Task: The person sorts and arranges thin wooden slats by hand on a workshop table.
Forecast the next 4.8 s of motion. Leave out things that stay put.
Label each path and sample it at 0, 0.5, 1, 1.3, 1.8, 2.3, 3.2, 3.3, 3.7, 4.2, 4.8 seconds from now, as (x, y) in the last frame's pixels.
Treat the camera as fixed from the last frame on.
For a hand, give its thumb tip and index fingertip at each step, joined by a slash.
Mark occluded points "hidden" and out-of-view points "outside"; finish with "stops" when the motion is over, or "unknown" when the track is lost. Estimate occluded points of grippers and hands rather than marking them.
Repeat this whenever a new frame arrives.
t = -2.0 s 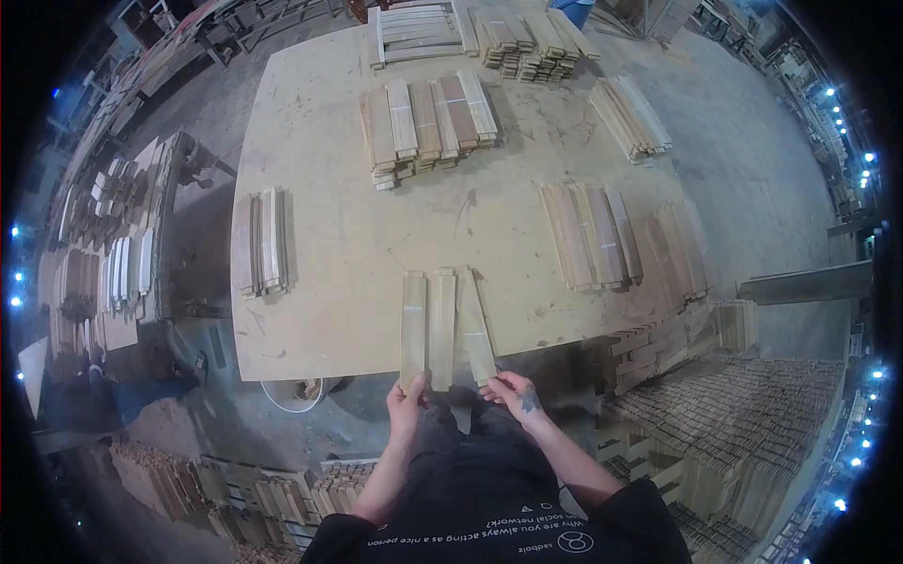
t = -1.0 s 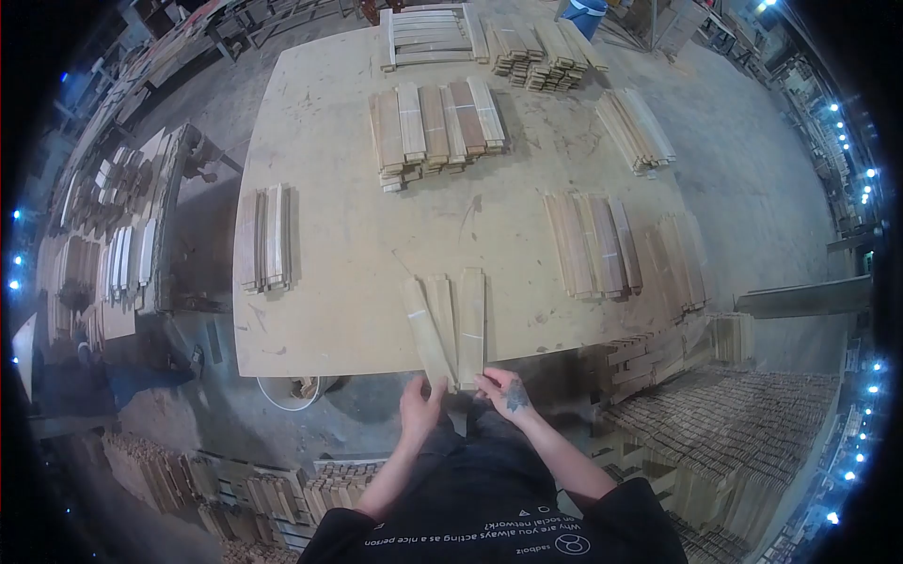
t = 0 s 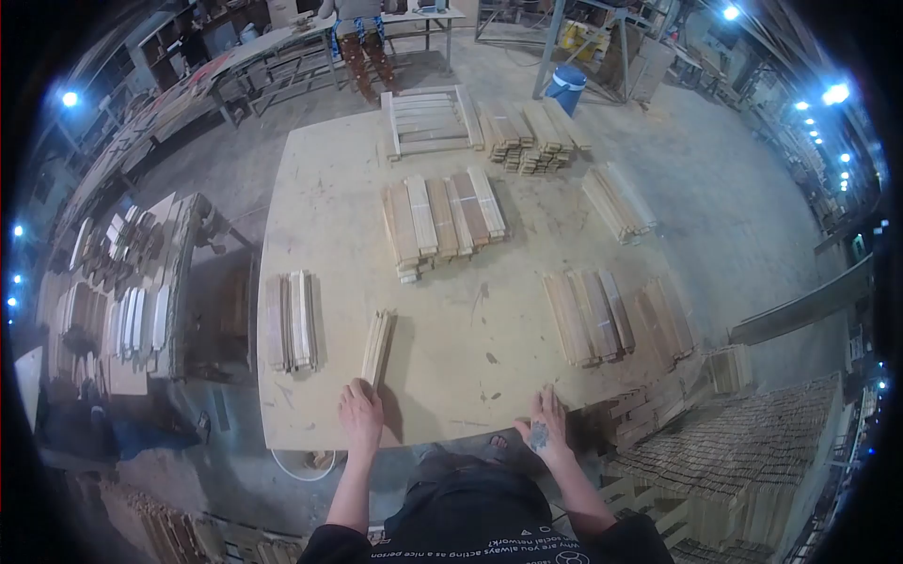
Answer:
pale wooden slat with white mark: (375, 350) (376, 227) (387, 217) stops
pinkish wooden slat with white stripe: (598, 313) (598, 313) (598, 313) (598, 313) (559, 315) (484, 361) (407, 360) (407, 366) (407, 366) (407, 362) (403, 369)
pale grained wooden slat: hidden hidden hidden hidden hidden (511, 361) (492, 346) (496, 344) (490, 348) (478, 362) (478, 362)
left hand: (370, 393)/(357, 381) (370, 248)/(367, 248) (383, 231)/(381, 229) (415, 288)/(412, 277) (490, 349)/(482, 342) (430, 380)/(415, 371) (428, 386)/(414, 370) (450, 383)/(435, 366) (450, 387)/(438, 374) (432, 392)/(413, 375) (412, 397)/(394, 384)
right hand: (519, 422)/(539, 392) (518, 426)/(539, 393) (515, 431)/(529, 397) (524, 413)/(537, 389) (552, 331)/(573, 297) (556, 344)/(562, 318) (501, 386)/(510, 358) (499, 386)/(505, 361) (499, 388)/(509, 359) (512, 377)/(523, 351) (514, 388)/(525, 360)

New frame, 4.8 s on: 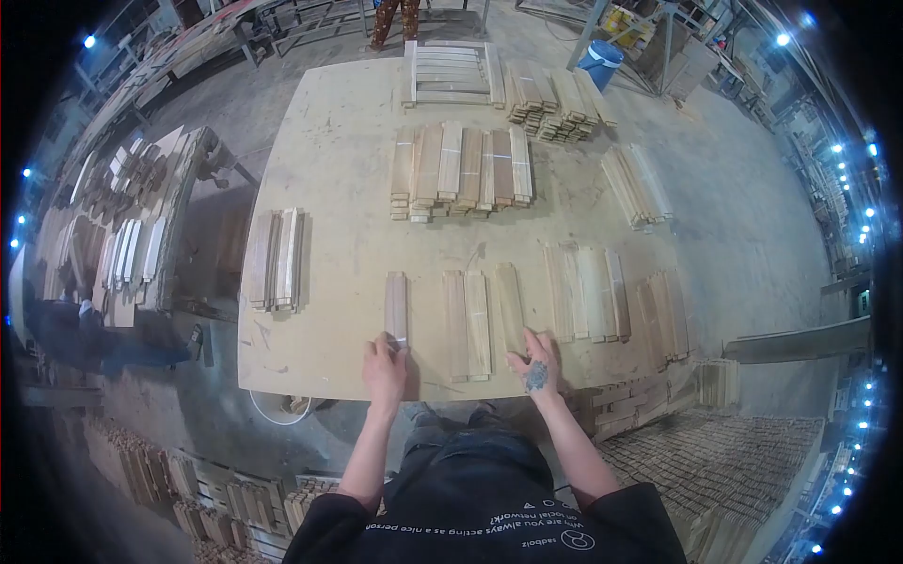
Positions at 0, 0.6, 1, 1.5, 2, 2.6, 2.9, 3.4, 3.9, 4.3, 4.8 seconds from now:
pinkish wooden slat with white stripe: (397, 321) (422, 369) (422, 372) (423, 373) (339, 329) (277, 259) stops
light brown wooden slat: (456, 326) (444, 365) (445, 368) (444, 367) (444, 367) (444, 367) (444, 367) (444, 367) (445, 367) (447, 367) (469, 355)
pale grained wooden slat: (477, 326) (466, 363) (466, 365) (466, 365) (466, 365) (466, 365) (466, 365) (466, 365) (466, 365) (466, 365) (481, 349)
yellowish wooden slat: (511, 313) (487, 356) (487, 360) (487, 360) (486, 359) (488, 359) (486, 359) (487, 358) (486, 359) (509, 353) (504, 350)
left hand: (402, 352)/(385, 335) (424, 407)/(412, 391) (426, 426)/(420, 421) (411, 408)/(419, 416) (342, 372)/(348, 375) (264, 285)/(266, 285) (286, 304)/(281, 304) (443, 415)/(447, 415) (445, 414)/(446, 410) (446, 414)/(448, 411) (490, 400)/(493, 402)
right hand: (509, 357)/(525, 330) (494, 406)/(503, 377) (504, 420)/(505, 408) (505, 413)/(503, 405) (504, 412)/(503, 403) (504, 414)/(504, 404) (501, 413)/(502, 404) (497, 406)/(494, 411) (499, 408)/(492, 410) (522, 409)/(509, 414) (509, 414)/(504, 421)

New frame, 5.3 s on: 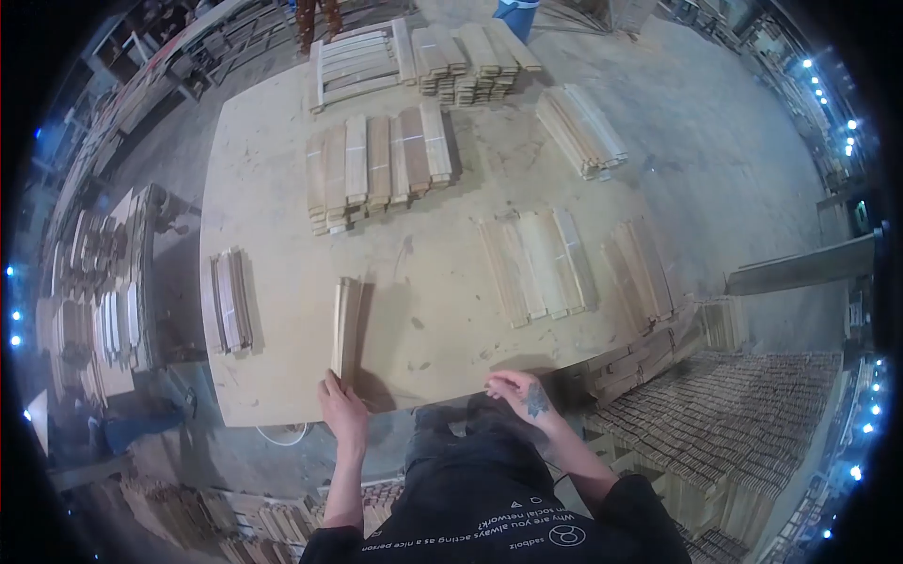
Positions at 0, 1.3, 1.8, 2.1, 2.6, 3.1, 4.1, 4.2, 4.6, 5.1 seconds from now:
light brown wooden slat: (343, 331) (314, 172) stops
beige grained wooden slat: (501, 272) (392, 264) (326, 345) (320, 360) stops
whitish grained wooden slat: hidden (409, 268) (364, 339) (363, 338) (351, 346) (344, 353) stops
cream wooden slat: (543, 264) (543, 264) (543, 264) (543, 264) (543, 264) (389, 340) (375, 340) (380, 342) (392, 363) (393, 365)
yellowish slat with white mark: hidden hidden (415, 339) (415, 339) (415, 339) (415, 339) (415, 339) (413, 340) (414, 356) (412, 358)
greyish slat with white stripe: (574, 258) (442, 288) (446, 317) (454, 320) (454, 320) (461, 322) (436, 335) (434, 333) (429, 349) (431, 352)
left hand: (349, 386)/(331, 367) (390, 320)/(377, 306) (343, 391)/(333, 381) (366, 378)/(351, 371) (377, 385)/(369, 383) (393, 371)/(374, 363) (396, 372)/(365, 356) (400, 375)/(371, 358) (379, 396)/(367, 384) (357, 377)/(315, 362)
right hand: (498, 380)/(494, 375) (447, 322)/(471, 288) (446, 352)/(463, 321) (431, 371)/(441, 339) (441, 374)/(446, 350) (481, 370)/(492, 341) (445, 383)/(457, 341) (444, 385)/(453, 343) (452, 398)/(454, 358) (454, 403)/(460, 362)

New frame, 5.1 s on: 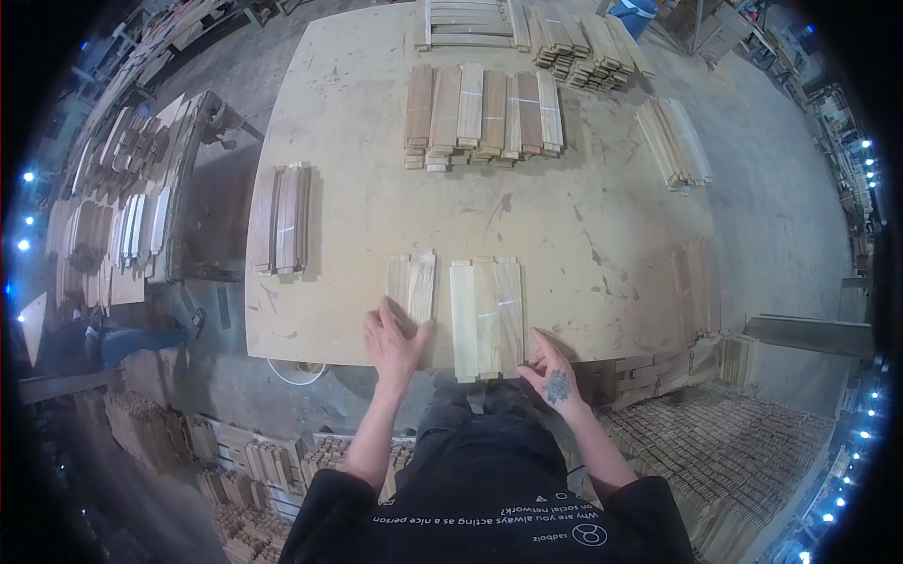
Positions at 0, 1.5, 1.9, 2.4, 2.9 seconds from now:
beige grained wooden slat: (397, 303) (277, 231) (277, 221) stops
whitish grained wooden slat: (420, 299) (404, 330) (404, 330) (400, 338) (403, 346)
greyish slat with white stripe: (511, 314) (509, 316) (508, 316) (468, 334) (469, 336)
left hand: (427, 326)/(383, 301) (274, 278)/(282, 290) (380, 366)/(375, 360) (402, 386)/(392, 364) (411, 390)/(409, 383)
right hand: (522, 371)/(536, 331) (521, 374)/(529, 327) (521, 373)/(525, 329) (490, 385)/(487, 345) (489, 392)/(493, 381)

